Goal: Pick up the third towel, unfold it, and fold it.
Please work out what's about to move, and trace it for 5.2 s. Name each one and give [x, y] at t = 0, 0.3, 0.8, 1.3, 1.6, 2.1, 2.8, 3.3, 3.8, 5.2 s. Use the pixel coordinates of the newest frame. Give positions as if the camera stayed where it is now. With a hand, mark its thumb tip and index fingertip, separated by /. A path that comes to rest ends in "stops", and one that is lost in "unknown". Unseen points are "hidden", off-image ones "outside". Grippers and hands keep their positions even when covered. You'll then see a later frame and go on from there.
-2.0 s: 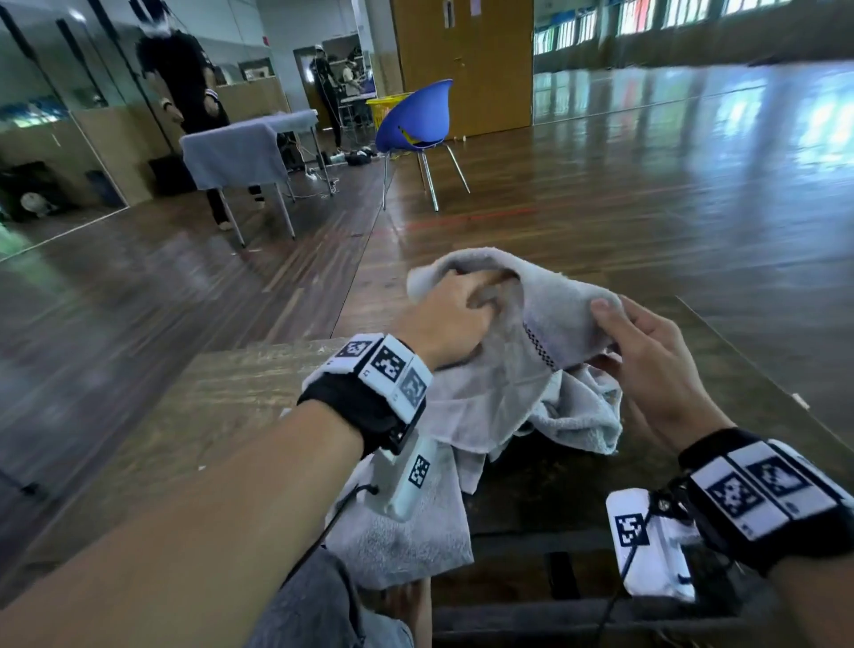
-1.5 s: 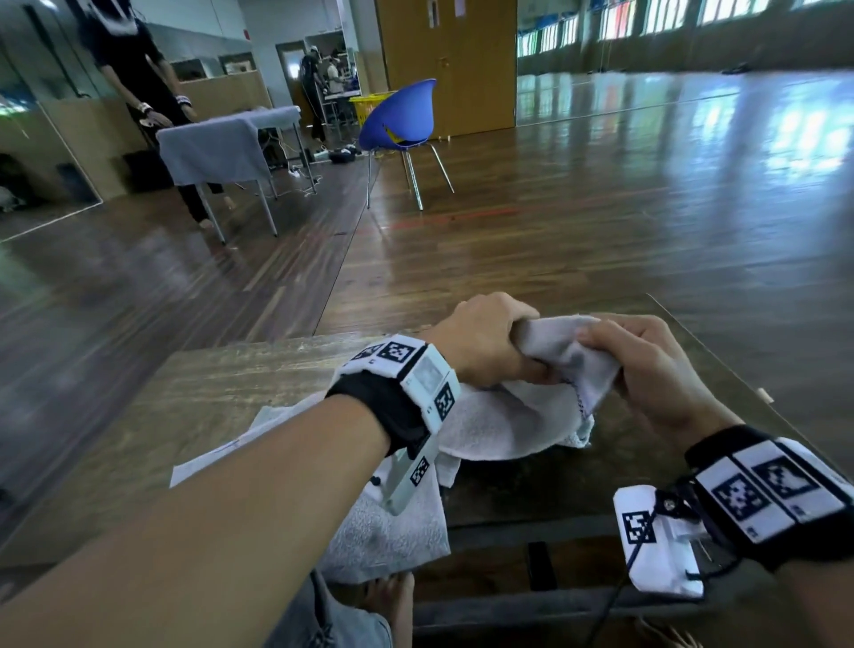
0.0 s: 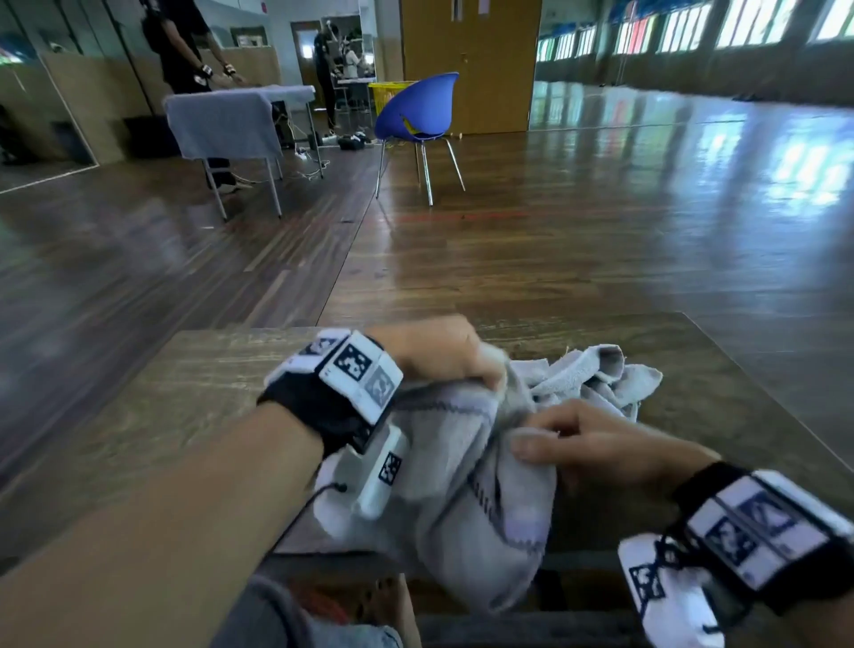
light grey towel with checkered stripe: [467, 481] [477, 212] [462, 277] [436, 285] [426, 292] [447, 329] [494, 492] [480, 399] [486, 424] [547, 411]
left hand: [498, 382]/[468, 382] [448, 166]/[422, 190] [388, 259]/[398, 249] [351, 259]/[375, 254] [337, 275]/[357, 286] [332, 326]/[319, 344] [275, 471]/[291, 478] [382, 311]/[374, 320] [399, 354]/[392, 357] [568, 335]/[551, 344]
right hand: [509, 449]/[540, 478] [535, 190]/[536, 203] [541, 243]/[533, 250] [520, 280]/[513, 278] [520, 284]/[509, 282] [558, 306]/[557, 326] [694, 442]/[656, 447] [557, 308]/[566, 311] [540, 357]/[549, 360] [576, 379]/[581, 373]

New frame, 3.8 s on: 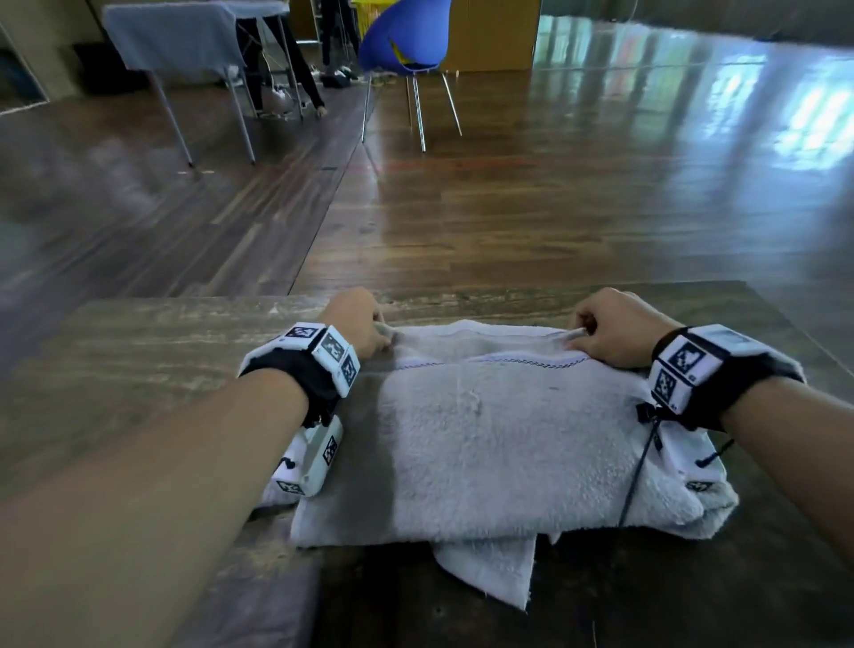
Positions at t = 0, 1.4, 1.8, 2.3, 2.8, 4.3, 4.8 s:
light grey towel with checkered stripe: [494, 434] [611, 459] [639, 466] [633, 467] [630, 470] [669, 490] [746, 427]
left hand: [378, 338]/[366, 344] [651, 333]/[618, 345] [681, 355]/[671, 357] [676, 354]/[664, 358] [677, 366]/[664, 372] [394, 300]/[366, 295] [412, 169]/[381, 70]
right hand: [568, 343]/[581, 348] [665, 410]/[676, 401] [716, 423]/[751, 396] [667, 370]/[695, 349] [661, 372]/[670, 348] outside outside

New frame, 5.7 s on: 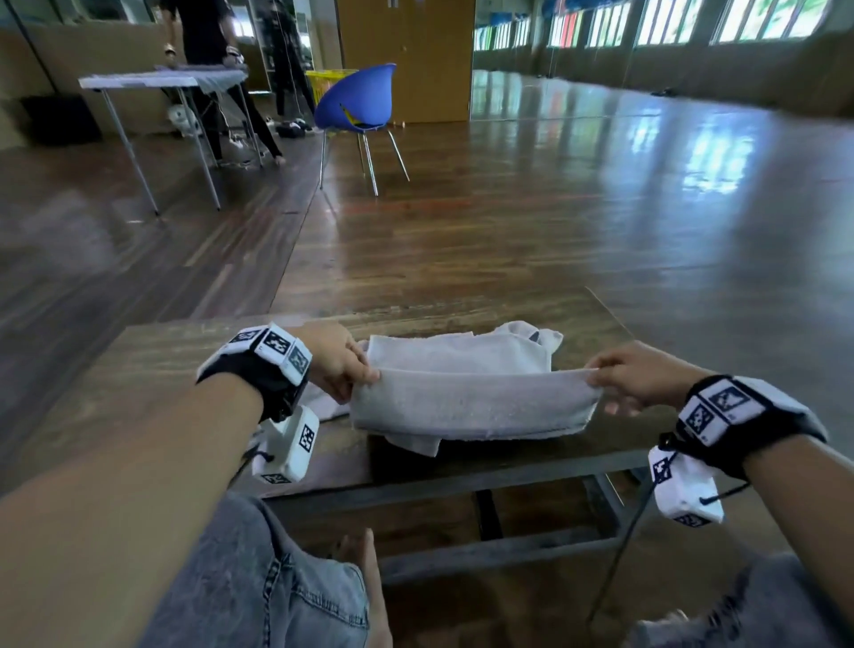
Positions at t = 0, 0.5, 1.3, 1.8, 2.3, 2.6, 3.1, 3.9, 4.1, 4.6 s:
light grey towel with checkered stripe: [474, 391] [467, 384] [469, 387] [470, 385] [491, 285] [503, 302] [494, 380] stops
left hand: [380, 375]/[364, 383] [387, 349]/[385, 359] [400, 359]/[389, 370] [389, 349]/[389, 357] [395, 240]/[397, 223] [404, 323]/[410, 314] [414, 381]/[383, 378] [423, 360]/[407, 360] [493, 352]/[491, 336] [494, 378]/[488, 350]
right hand: [592, 376]/[590, 386] [547, 350]/[549, 355] [546, 357]/[541, 359] [551, 349]/[548, 352] [605, 256]/[599, 241] [613, 335]/[609, 325] [587, 409]/[609, 433] [583, 396]/[588, 377] [518, 365]/[523, 338] [498, 389]/[501, 354]

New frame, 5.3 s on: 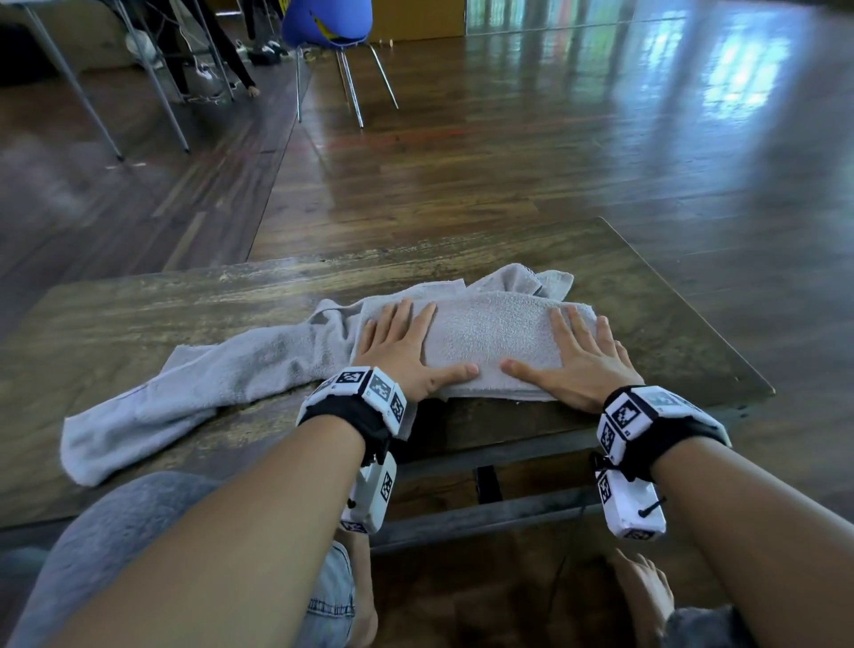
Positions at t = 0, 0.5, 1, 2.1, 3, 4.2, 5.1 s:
light grey towel with checkered stripe: [486, 343] [486, 343] [462, 339] [541, 335] [549, 340] [562, 339] [559, 345]
left hand: [476, 371]/[432, 303] [471, 378]/[423, 304] [408, 329]/[351, 304] [526, 274]/[536, 271] [544, 293]/[522, 302] [542, 339]/[543, 306] [520, 381]/[553, 333]
right hand: [505, 360]/[553, 306] [498, 364]/[549, 310] [448, 368]/[467, 315] [558, 291]/[560, 276] [556, 315]/[555, 288] [603, 339]/[609, 310] [597, 366]/[609, 343]

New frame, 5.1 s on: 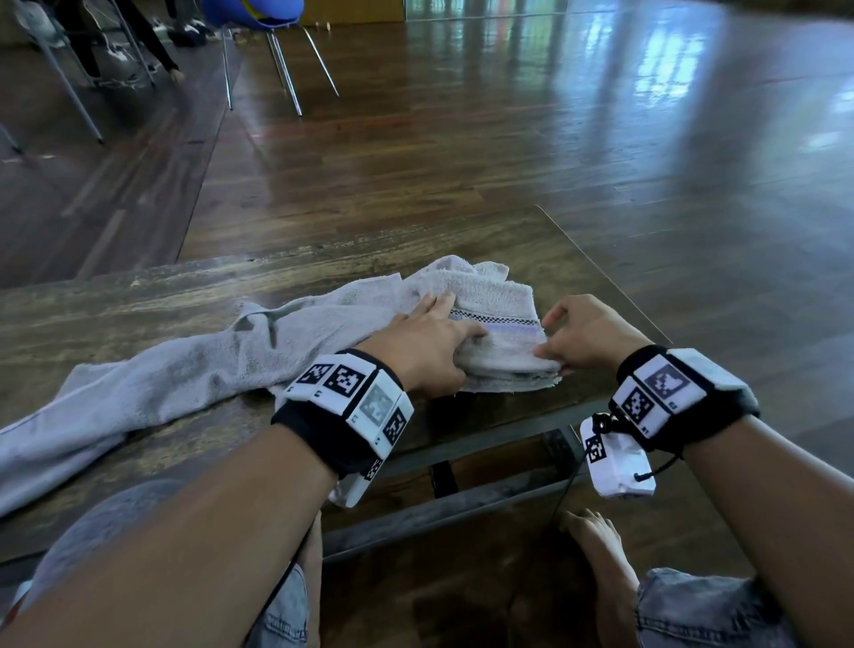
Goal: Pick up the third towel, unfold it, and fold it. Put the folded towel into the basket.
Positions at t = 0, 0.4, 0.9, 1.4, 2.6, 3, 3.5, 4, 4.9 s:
light grey towel with checkered stripe: [496, 337] [475, 339] [478, 349] [468, 350] [468, 344] [388, 231] hidden outside outside
left hand: [458, 377]/[489, 325] [474, 355]/[470, 304] [476, 337]/[478, 307] [475, 362]/[462, 302] [472, 308]/[446, 322] [365, 185]/[372, 180] unknown
right hand: [534, 355]/[545, 331] [495, 359]/[480, 308] [492, 334]/[488, 312] [476, 342]/[496, 299] [483, 321]/[525, 302] [439, 177]/[429, 249] outside outside outside

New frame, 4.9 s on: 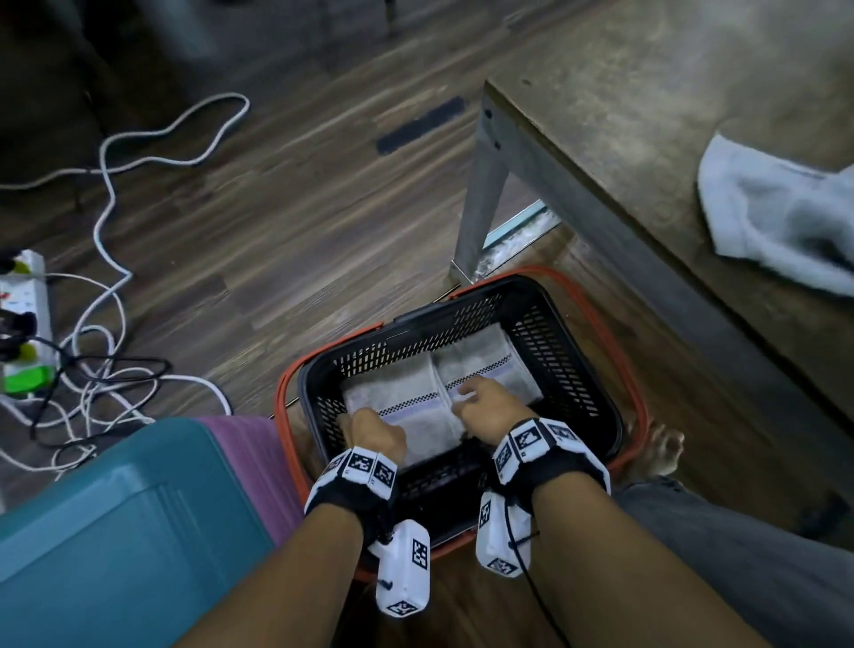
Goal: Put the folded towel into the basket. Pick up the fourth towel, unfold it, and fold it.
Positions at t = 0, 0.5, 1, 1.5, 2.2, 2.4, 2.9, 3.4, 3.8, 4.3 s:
light grey towel with checkered stripe: [404, 412] [382, 498] hidden hidden hidden hidden hidden hidden hidden hidden
left hand: [388, 432]/[375, 426] [497, 237]/[494, 256] unknown
right hand: [456, 406]/[457, 394] [631, 83]/[617, 141] unknown

